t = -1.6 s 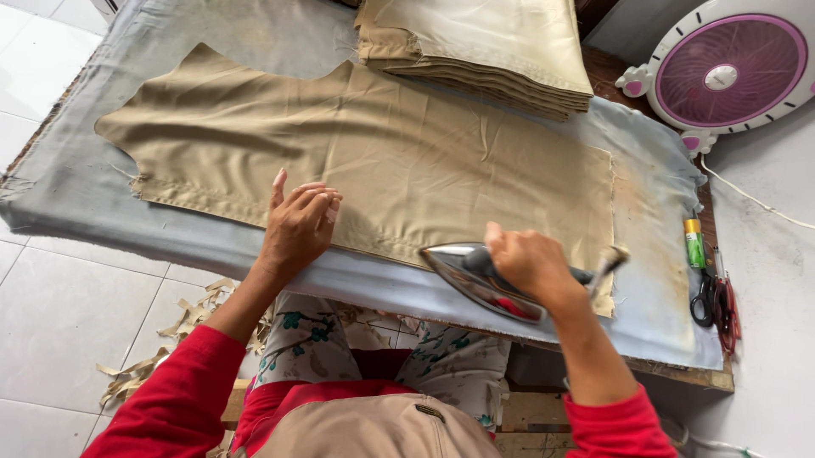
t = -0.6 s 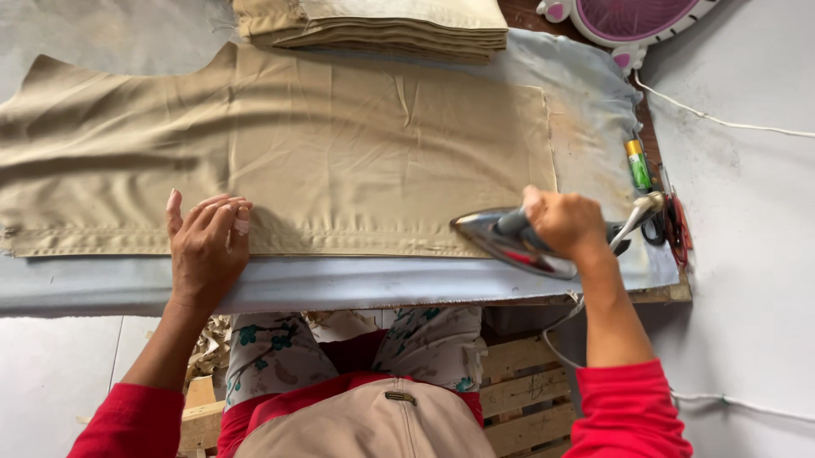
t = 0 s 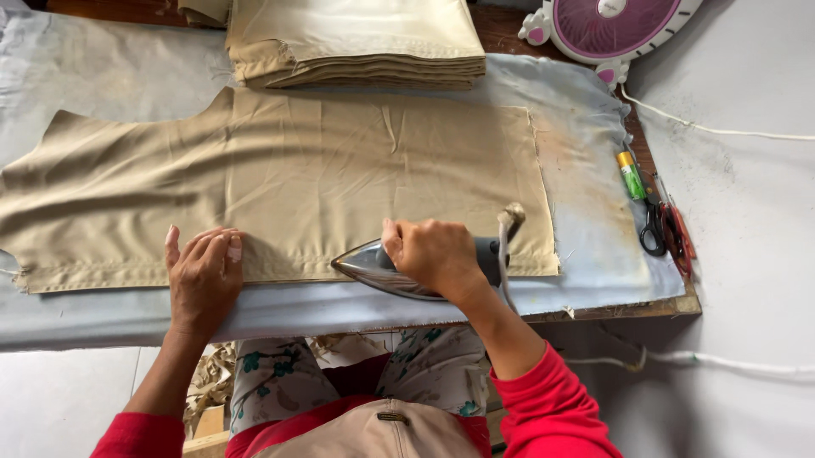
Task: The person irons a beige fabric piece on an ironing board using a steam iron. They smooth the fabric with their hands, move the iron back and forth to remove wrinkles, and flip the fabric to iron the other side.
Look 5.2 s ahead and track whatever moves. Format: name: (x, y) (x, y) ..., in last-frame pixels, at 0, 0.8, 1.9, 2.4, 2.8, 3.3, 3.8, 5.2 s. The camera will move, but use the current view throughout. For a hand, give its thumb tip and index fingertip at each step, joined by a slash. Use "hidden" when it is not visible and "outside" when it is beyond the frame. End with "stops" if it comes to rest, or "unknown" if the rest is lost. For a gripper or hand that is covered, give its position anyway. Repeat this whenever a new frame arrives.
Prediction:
gray electric iron: (423, 267) (471, 208) (465, 226) (518, 223) (350, 225) (362, 247) (549, 243) (355, 269)
left hand: (239, 245)/(239, 244) (242, 243)/(243, 241) (235, 244)/(240, 242) (233, 242)/(238, 240) (206, 243)/(216, 238) (184, 242)/(202, 240) (230, 240)/(231, 242) (206, 239)/(216, 240)
right hand: (390, 233)/(409, 250) (449, 174)/(462, 192) (442, 200)/(456, 209) (504, 190)/(518, 203) (314, 198)/(336, 206) (319, 211)/(348, 230) (537, 202)/(546, 223) (306, 233)/(343, 253)

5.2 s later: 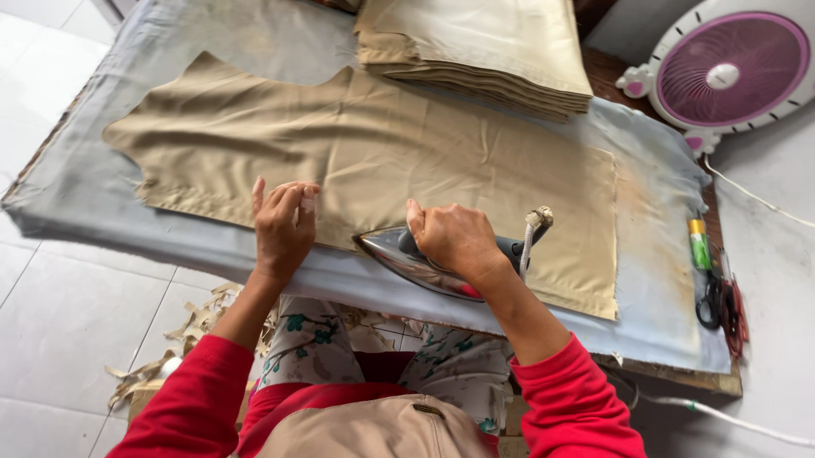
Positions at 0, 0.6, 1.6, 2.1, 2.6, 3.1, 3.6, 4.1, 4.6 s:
gray electric iron: (439, 261) (489, 268) (431, 261) (394, 253) (341, 243) (306, 228) (258, 220) (248, 204) (218, 193)
left hand: (310, 197)/(318, 201) (238, 188)/(231, 163) (226, 189)/(221, 171) (216, 182)/(219, 175) (172, 184)/(191, 177) (149, 189)/(174, 179) (106, 206)/(134, 186) (105, 199)/(135, 183) (225, 132)/(233, 129)
right hand: (410, 216)/(428, 243) (477, 230)/(487, 251) (410, 217)/(424, 238) (374, 210)/(401, 233) (307, 188)/(342, 213) (263, 171)/(305, 199) (207, 164)/(254, 196) (184, 145)/(238, 172) (128, 152)/(148, 152)

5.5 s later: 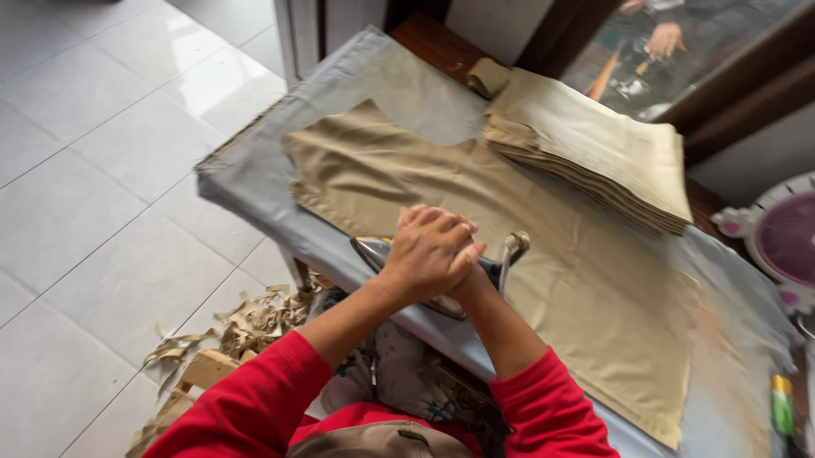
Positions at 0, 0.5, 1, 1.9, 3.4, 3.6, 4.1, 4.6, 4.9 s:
gray electric iron: (427, 271) (611, 411) (685, 447) (737, 392) stops
beige fabric piece: (509, 242) (509, 242) (509, 242) (495, 252) (304, 80) (372, 101) (434, 236) (514, 282) (507, 279)
left hand: (483, 254)/(479, 236) (480, 323)/(488, 303) (439, 333)/(430, 310) (458, 299)/(457, 299) (114, 117)/(138, 127) (381, 240)/(380, 234) (516, 378)/(480, 390) (543, 448)/(551, 428) (425, 284)/(416, 260)
right hand: (442, 251)/(450, 235) (626, 357)/(614, 388) (728, 395)/(704, 427) (620, 405)/(605, 404) outside outside (560, 248)/(556, 253) (650, 298)/(666, 297) (570, 257)/(570, 247)

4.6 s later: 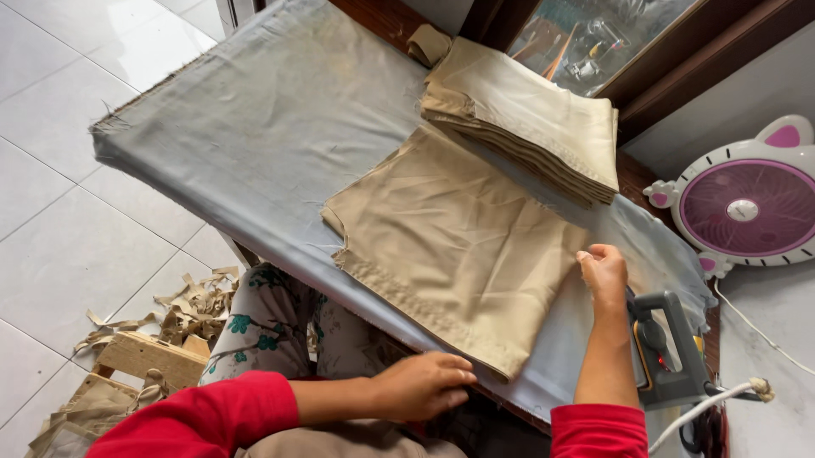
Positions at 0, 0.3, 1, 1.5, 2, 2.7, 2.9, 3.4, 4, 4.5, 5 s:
beige fabric piece: (452, 248) (444, 245) (451, 249) (438, 249) (436, 249) (441, 249) (438, 256) (436, 254) (435, 243) (433, 251) (429, 242)
left hand: (465, 400)/(474, 382) (354, 247)/(343, 222) (350, 225)/(338, 199) (313, 252)/(304, 226) (326, 280)/(324, 277) (344, 261)/(332, 264) (344, 267)/(339, 269) (339, 281)/(358, 253) (338, 257)/(329, 254) (341, 260)/(318, 270) (336, 254)/(320, 265)
right hand: (578, 259)/(593, 258) (504, 221)/(505, 210) (492, 370)/(526, 350) (498, 365)/(510, 332) (453, 384)/(450, 329) (439, 309)/(432, 286) (441, 213)/(427, 192) (437, 199)/(436, 201) (423, 142)/(415, 137) (409, 146)/(406, 143) (429, 145)/(426, 131)

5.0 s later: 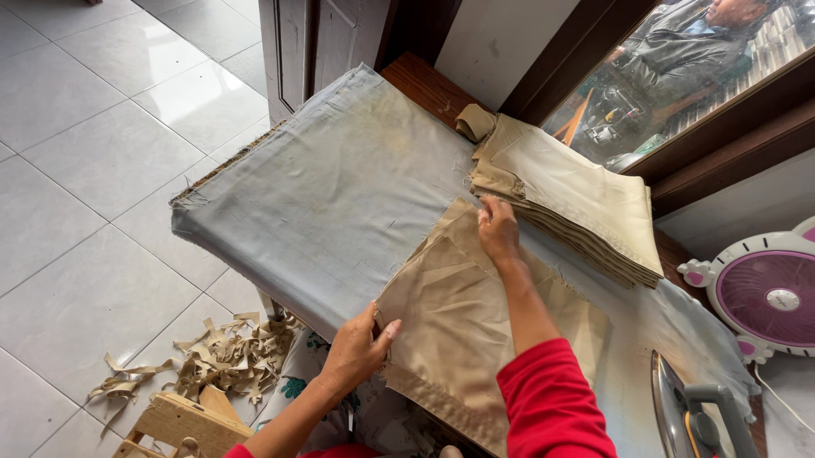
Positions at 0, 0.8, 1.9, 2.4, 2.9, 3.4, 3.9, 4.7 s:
gray electric iron: (698, 417) (698, 417) (698, 417) (698, 417) (698, 417) (703, 429) (548, 438) (488, 378)
beige fabric piece: (484, 318) (486, 318) (497, 318) (493, 316) (510, 321) stops
left hand: (398, 331)/(381, 340) (387, 294)/(393, 284) (466, 341)/(467, 305) (475, 349)/(474, 316) (479, 359)/(476, 324) (464, 352)/(465, 312) (448, 321)/(452, 294) (429, 285)/(434, 278)
right hand: (483, 220)/(481, 207) (478, 241)/(488, 242) (616, 330)/(623, 328) (563, 426)/(589, 430) (553, 418)/(592, 399) (703, 395)/(724, 419) (529, 436)/(555, 424) (461, 373)/(493, 361)

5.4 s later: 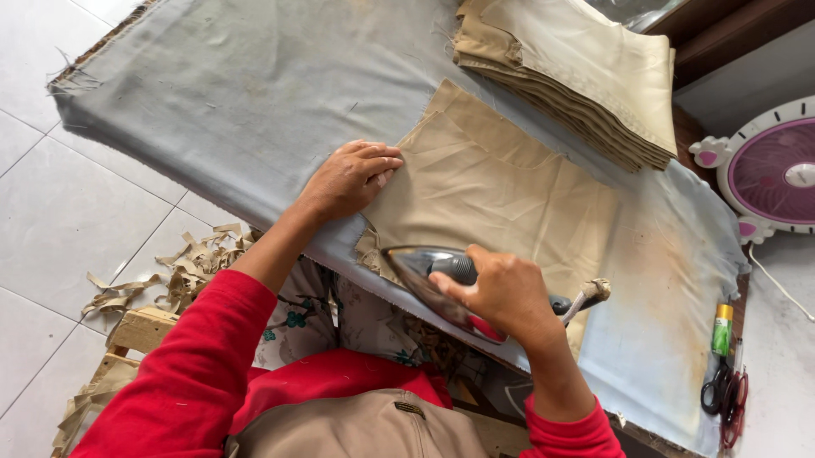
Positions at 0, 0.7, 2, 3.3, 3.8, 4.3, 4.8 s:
gray electric iron: (465, 290) (473, 198) (536, 218) (444, 298) (462, 307) (488, 322) (459, 293)
left hand: (393, 181)/(401, 172) (362, 147)/(372, 128) (396, 197)/(397, 159) (391, 193)/(394, 158) (394, 189)/(395, 158) (393, 189)/(396, 159) (383, 185)/(391, 154)
right hand: (437, 295)/(472, 276) (445, 171)/(481, 168) (526, 182)/(554, 189) (412, 302)/(447, 283) (431, 310)/(470, 290) (461, 322)/(495, 296) (416, 291)/(447, 283)

